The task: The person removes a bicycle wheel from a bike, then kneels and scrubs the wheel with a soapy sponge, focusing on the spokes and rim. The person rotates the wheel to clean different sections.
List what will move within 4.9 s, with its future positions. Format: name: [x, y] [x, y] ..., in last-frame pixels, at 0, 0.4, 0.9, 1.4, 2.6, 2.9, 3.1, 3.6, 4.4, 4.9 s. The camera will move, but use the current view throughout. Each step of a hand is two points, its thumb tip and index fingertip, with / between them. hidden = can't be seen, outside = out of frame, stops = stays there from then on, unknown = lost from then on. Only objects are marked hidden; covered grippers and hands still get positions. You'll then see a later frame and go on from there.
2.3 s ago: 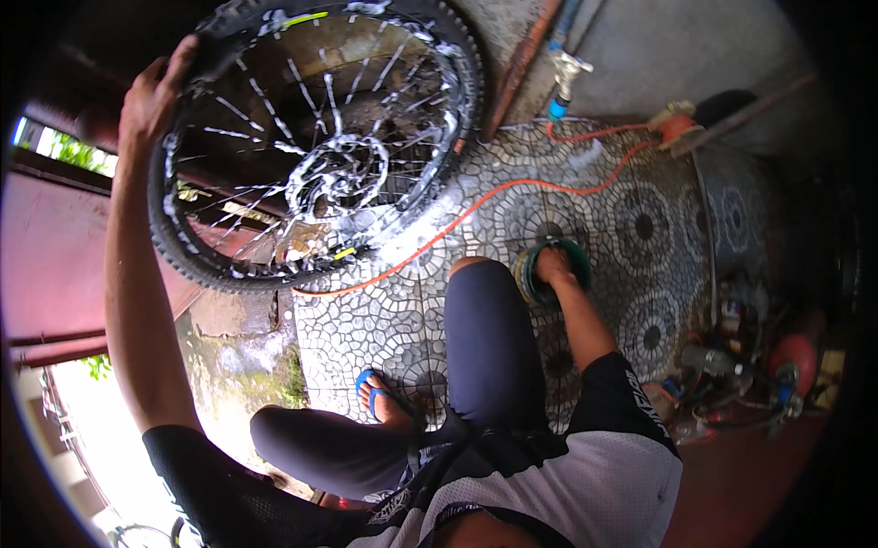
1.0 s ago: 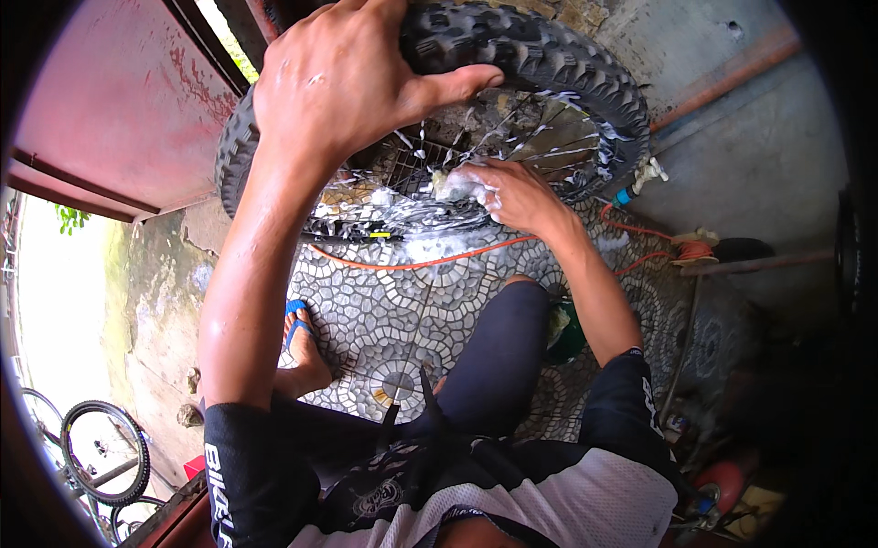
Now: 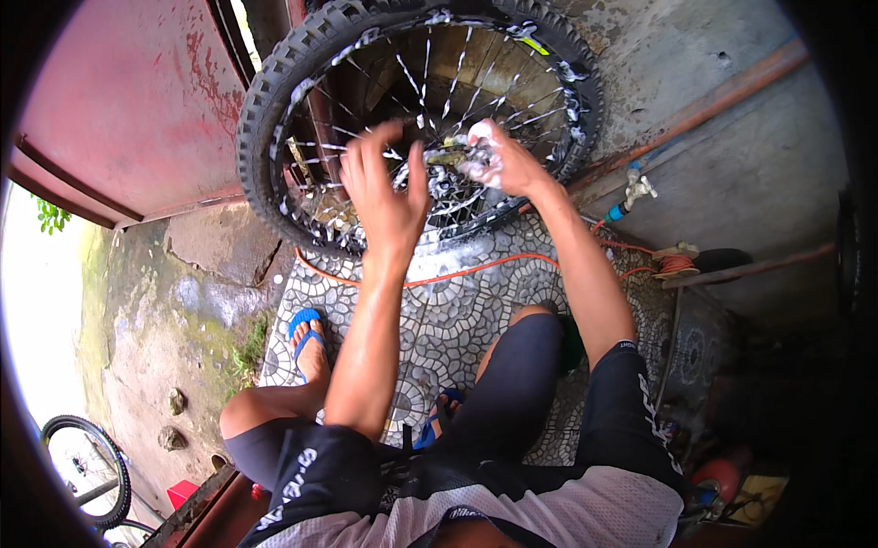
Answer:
left hand: [421, 146]/[404, 122] [435, 195]/[424, 174] [443, 189]/[434, 176] [449, 194]/[435, 177] [441, 191]/[432, 182] [438, 190]/[427, 180] [440, 189]/[432, 180] [452, 196]/[440, 179] [455, 195]/[441, 176] [448, 194]/[438, 176]
right hand: [467, 166]/[475, 141] [464, 163]/[457, 142] [480, 171]/[479, 143] [471, 192]/[466, 169] [477, 167]/[478, 144] [463, 166]/[465, 153] [466, 168]/[467, 151] [469, 171]/[464, 150] [474, 170]/[481, 161] [464, 168]/[459, 157]

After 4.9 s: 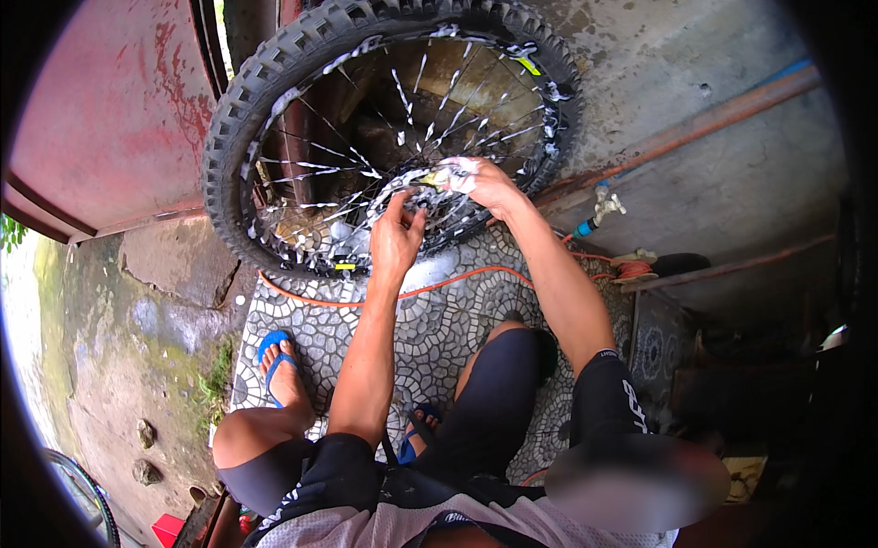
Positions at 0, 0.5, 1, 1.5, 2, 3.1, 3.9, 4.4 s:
soapy yellow-green sponge: [442, 177] [441, 178] [441, 177] [437, 179] [441, 178] [439, 183] [457, 180] [449, 211]
left hand: [423, 212]/[412, 194] [419, 206]/[412, 195] [426, 201]/[418, 188] [423, 206]/[412, 200] [418, 199]/[410, 197] [405, 206]/[408, 199] [255, 196]/[215, 202] [306, 114]/[241, 58]
right hand: [440, 186]/[434, 174] [446, 186]/[442, 171] [443, 186]/[438, 168] [445, 185]/[442, 171] [440, 188]/[431, 169] [446, 188]/[448, 179] [460, 189]/[450, 169] [459, 211]/[450, 194]

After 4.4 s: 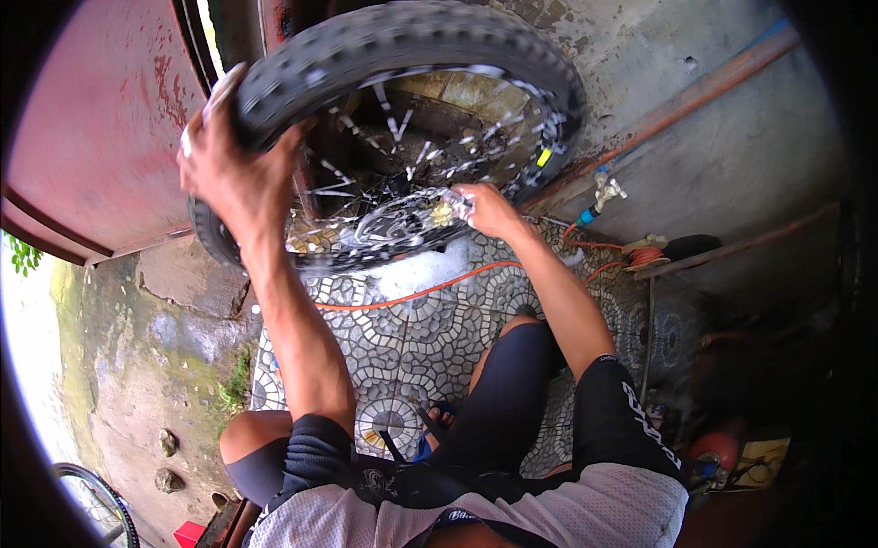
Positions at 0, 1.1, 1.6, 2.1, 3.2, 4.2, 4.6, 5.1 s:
soapy bicycle wheel with knobby black tire: [391, 153] [404, 154] [405, 153] [409, 153] [400, 147] [396, 152] stops
soapy yellow-green sponge: [449, 210] [449, 211] [453, 217] [452, 220] [455, 210] [451, 154] [437, 172] [412, 193]
left hand: [299, 128]/[234, 83] [352, 93]/[319, 17] [359, 93]/[330, 17] [369, 93]/[342, 14] [391, 68]/outside [358, 206]/[350, 195] [293, 63]/[240, 53] [309, 66]/[255, 53]
right hand: [458, 208]/[448, 193] [465, 211]/[454, 199] [472, 183]/[450, 201] [470, 191]/[455, 193] [483, 200]/[483, 191] [456, 169]/[453, 144] [438, 200]/[445, 176] [418, 214]/[423, 193]

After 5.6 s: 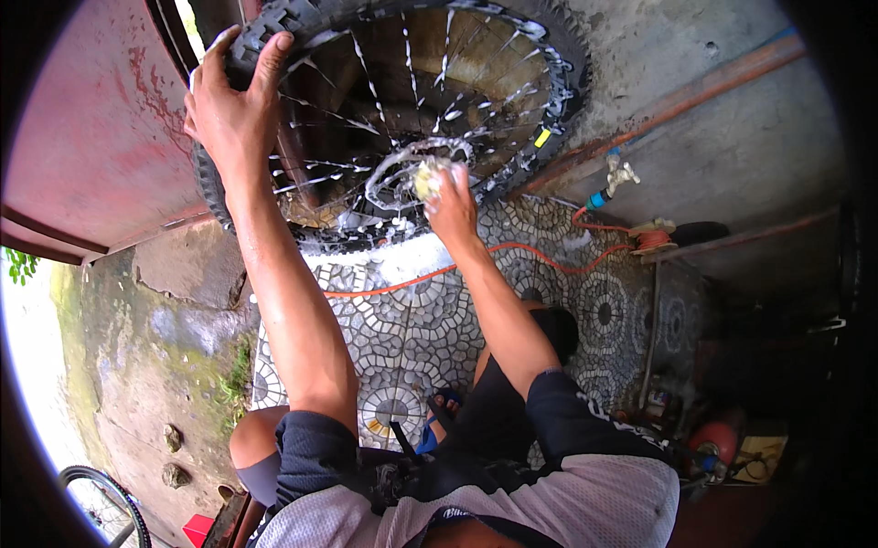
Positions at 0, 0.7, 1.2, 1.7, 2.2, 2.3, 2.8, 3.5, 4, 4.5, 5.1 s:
soapy yellow-green sponge: [429, 179] [457, 159] [438, 174] [436, 183] [394, 219] [437, 206] [401, 176] [387, 182] [477, 116] [414, 133] [410, 145]
left hand: [293, 43]/[236, 33] [293, 42]/[235, 34] [292, 40]/[236, 33] [294, 39]/[237, 35] [293, 39]/[236, 33] [292, 40]/[236, 33] [291, 39]/[235, 33] [298, 43]/[236, 34] [409, 196]/[404, 193] [417, 199]/[408, 195] [407, 184]/[402, 174]
right hand: [428, 199]/[433, 172] [445, 195]/[458, 176] [437, 195]/[452, 176] [444, 197]/[450, 177] [402, 222]/[403, 210] [431, 213]/[434, 206] [399, 179]/[407, 168] [402, 206]/[400, 182] [491, 130]/[488, 111] [446, 123]/[434, 119] [426, 126]/[408, 118]

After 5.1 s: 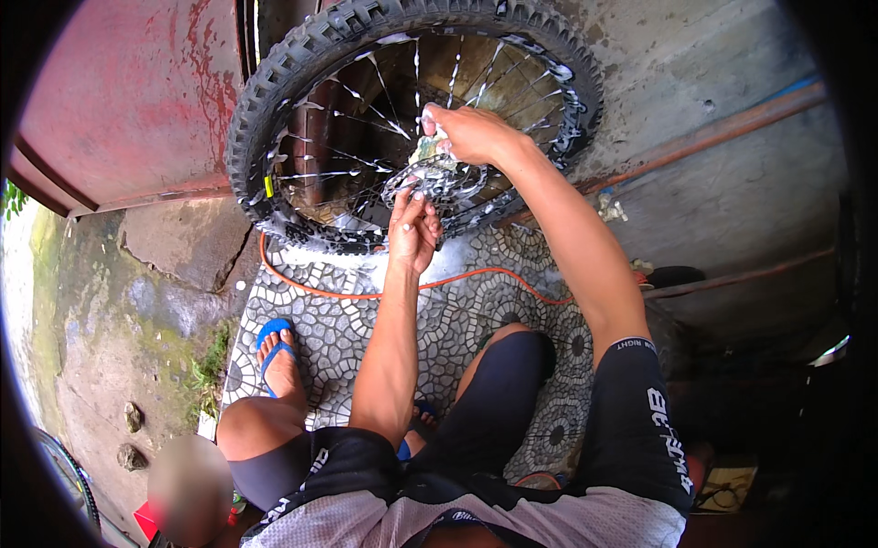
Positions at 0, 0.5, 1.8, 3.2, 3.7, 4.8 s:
soapy yellow-green sponge: [429, 156] [431, 159] [440, 159] [448, 164] [445, 161] [450, 167]
left hand: [419, 193]/[415, 183] [415, 188]/[414, 192] [413, 193]/[416, 197] [435, 195]/[440, 201] [430, 194]/[435, 195] [441, 194]/[441, 197]
right hand: [448, 141]/[432, 131] [448, 172]/[439, 153] [452, 218]/[444, 181] [450, 209]/[447, 177] [456, 205]/[465, 169] [449, 191]/[452, 181]

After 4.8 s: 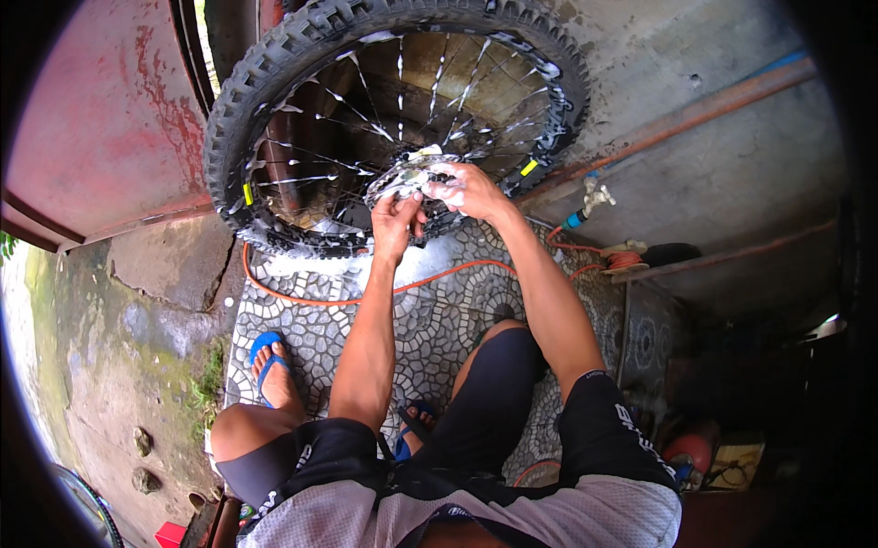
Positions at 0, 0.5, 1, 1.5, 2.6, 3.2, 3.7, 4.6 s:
soapy yellow-green sponge: [424, 164] [423, 161] [414, 167] [422, 166] [413, 162] [424, 151] [481, 112] [525, 211]
left hand: [417, 194]/[417, 196] [419, 189]/[422, 194] [419, 187]/[423, 191] [414, 195]/[415, 199] [409, 184]/[412, 190] [391, 191]/[401, 198] [287, 211]/[296, 212] [389, 48]/outside
right hand: [424, 190]/[427, 179] [447, 196]/[448, 168] [432, 198]/[433, 167] [427, 190]/[430, 165] [424, 190]/[434, 175] [429, 153]/[428, 142] [513, 111]/[504, 90] [537, 224]/[540, 202]

